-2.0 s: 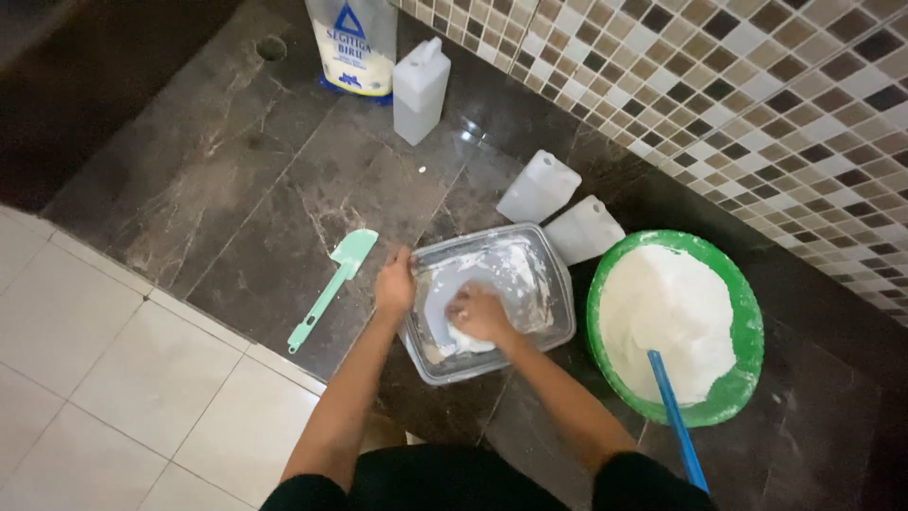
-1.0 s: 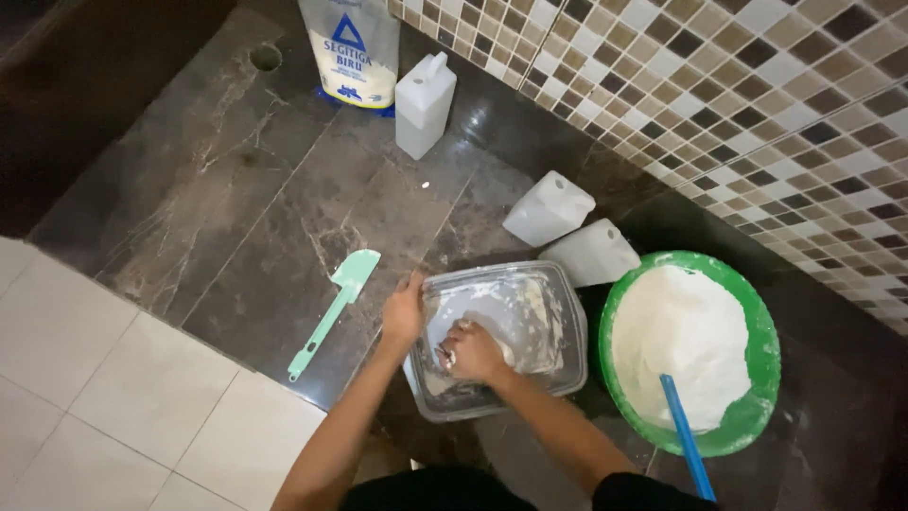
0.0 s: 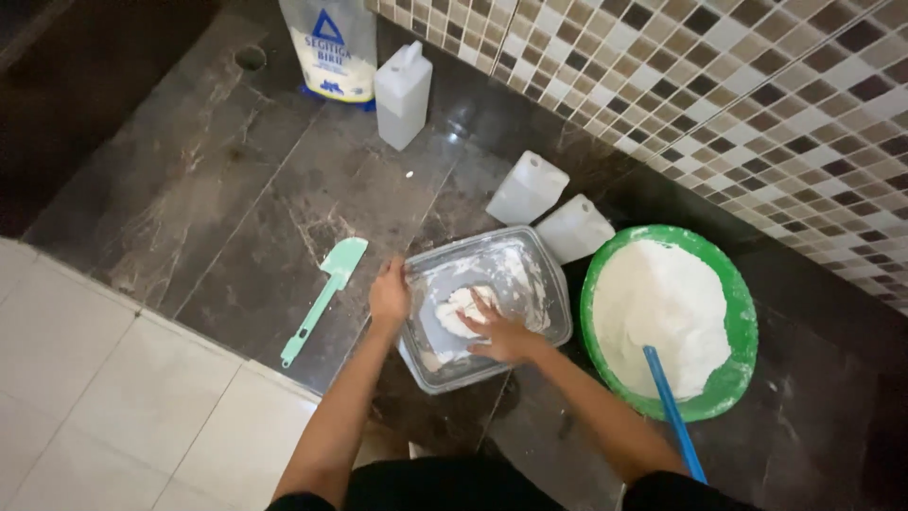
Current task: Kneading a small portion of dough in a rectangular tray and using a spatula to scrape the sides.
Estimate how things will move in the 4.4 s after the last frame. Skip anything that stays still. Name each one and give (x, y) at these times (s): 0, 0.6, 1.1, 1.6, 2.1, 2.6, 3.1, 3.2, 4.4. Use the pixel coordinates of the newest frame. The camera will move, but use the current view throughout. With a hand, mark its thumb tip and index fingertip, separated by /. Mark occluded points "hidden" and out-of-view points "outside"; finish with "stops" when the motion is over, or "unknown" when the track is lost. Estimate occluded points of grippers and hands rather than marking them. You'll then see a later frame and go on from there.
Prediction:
clear rectangular plastic tray: (484, 308) (483, 317) (478, 309) (482, 306) (474, 300) (471, 294) (458, 294) (458, 289) (471, 321)
lump of white dough: (465, 311) (462, 321) (458, 310) (451, 338) (467, 330) (455, 314) (440, 316) (438, 313) (454, 302)
left hand: (400, 287)/(403, 277) (399, 292)/(401, 279) (390, 294)/(393, 285) (409, 288)/(401, 282) (409, 267)/(406, 276) (399, 281)/(398, 286) (393, 295)/(392, 306) (391, 296)/(392, 307) (405, 347)/(403, 349)
right hand: (467, 348)/(455, 321) (437, 281)/(442, 285) (462, 287)/(477, 266) (437, 339)/(439, 319) (420, 309)/(426, 304) (422, 296)/(428, 283) (445, 349)/(440, 290) (451, 344)/(446, 295) (476, 342)/(462, 317)

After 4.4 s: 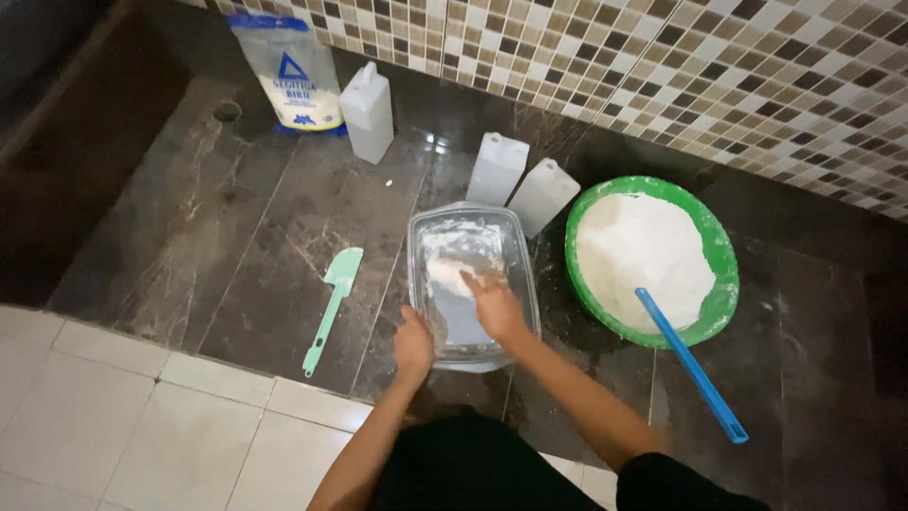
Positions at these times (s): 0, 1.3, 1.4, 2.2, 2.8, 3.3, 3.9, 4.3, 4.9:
lump of white dough: (454, 275) (479, 299) (479, 298) (489, 305) (488, 293) (484, 294) (471, 288) stops
left hand: (418, 320)/(416, 324) (419, 316)/(419, 324) (419, 317)/(419, 323) (423, 316)/(423, 323) (420, 312)/(418, 316) (423, 324)/(410, 287) stops
right hand: (481, 305)/(464, 286) (496, 288)/(485, 279) (497, 292)/(486, 284) (500, 299)/(488, 294) (500, 268)/(490, 268) (503, 277)/(492, 276) (496, 263)/(495, 236) (469, 268)/(467, 260) (471, 250)/(481, 243)

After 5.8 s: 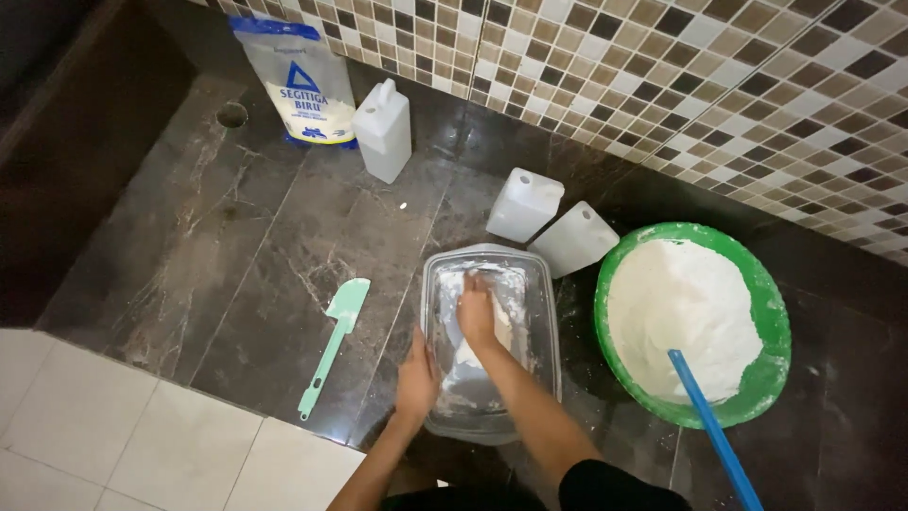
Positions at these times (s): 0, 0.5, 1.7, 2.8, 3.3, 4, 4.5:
right hand: (462, 300)/(462, 271) (447, 312)/(443, 292) (451, 317)/(447, 297) (446, 327)/(437, 293) (475, 419)/(449, 407) (459, 375)/(462, 368) (529, 395)/(532, 393)

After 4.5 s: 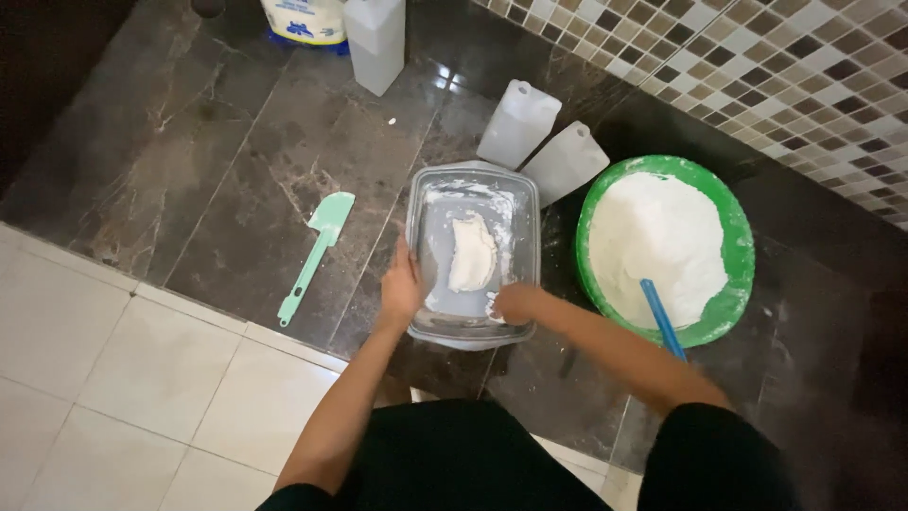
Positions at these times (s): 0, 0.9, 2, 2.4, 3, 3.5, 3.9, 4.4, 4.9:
lump of white dough: (471, 253) (470, 251) (458, 257) (458, 257) (458, 259) (456, 236) (448, 230) (457, 235) (463, 244)
left hand: (411, 256)/(402, 235) (415, 267)/(404, 241) (406, 293)/(395, 283) (408, 294)/(398, 283) (413, 292)/(402, 278) (410, 202)/(394, 179) (398, 189)/(403, 176) (391, 202)/(396, 185) (393, 203)/(396, 188)
right hand: (501, 316)/(504, 315) (482, 281)/(469, 247) (501, 305)/(503, 304) (493, 310)/(498, 308) (467, 281)/(462, 244) (426, 258)/(439, 219) (426, 228)/(434, 217) (447, 233)/(431, 221) (461, 238)/(446, 213)

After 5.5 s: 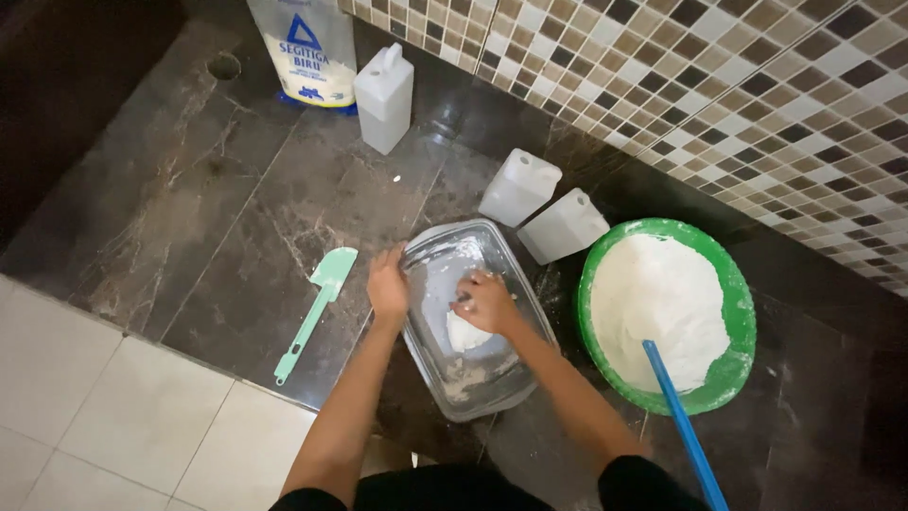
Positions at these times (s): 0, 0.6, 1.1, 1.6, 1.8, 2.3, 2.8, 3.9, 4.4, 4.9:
clear rectangular plastic tray: (477, 319) (477, 318) (477, 321) (480, 323) (478, 326) (479, 321) (471, 329) (470, 328) (466, 332) (461, 331)
lump of white dough: (468, 324) (467, 327) (465, 310) (477, 332) (466, 334) (473, 366) (463, 360) (466, 333) (467, 333) (452, 332)
left hand: (400, 270)/(403, 248) (407, 245)/(409, 245) (397, 254)/(397, 259) (397, 269)/(397, 270) (398, 273)/(398, 273) (394, 269)/(395, 272) (395, 263)/(394, 268) stops
right hand: (454, 310)/(461, 296) (442, 338)/(449, 321) (426, 289)/(434, 295) (467, 374)/(452, 340) (475, 294)/(475, 290) (462, 344)/(454, 325) (413, 354)/(423, 346) (460, 340)/(457, 308) (451, 320)/(460, 298) (430, 340)/(433, 321)

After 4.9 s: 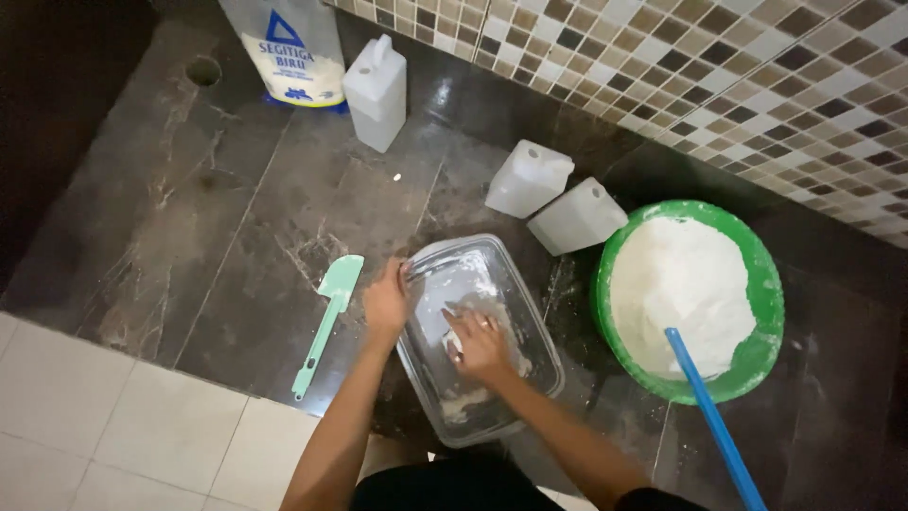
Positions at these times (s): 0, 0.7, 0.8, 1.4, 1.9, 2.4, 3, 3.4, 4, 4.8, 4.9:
clear rectangular plastic tray: (477, 339) (473, 323) (472, 321) (475, 328) (470, 334) (465, 333) (462, 320) stops
lump of white dough: (467, 341) (481, 322) (481, 335) (475, 366) (476, 374) (486, 371) (463, 326) (456, 316) (462, 317) (455, 334) (457, 352)
left hand: (401, 270)/(401, 273) (372, 298)/(372, 298) (372, 299)/(372, 301) (378, 310)/(377, 312) (405, 290)/(389, 278) (377, 317)/(368, 313) (378, 313)/(371, 315) (377, 317)/(371, 325) stops
right hand: (445, 347)/(446, 327) (440, 338)/(437, 326) (459, 376)/(447, 357) (466, 352)/(488, 330) (467, 385)/(475, 338) (505, 377)/(502, 340) (432, 324)/(432, 324) (406, 294)/(420, 298) (449, 352)/(434, 325) (434, 323)/(448, 301) (432, 345)/(437, 327)

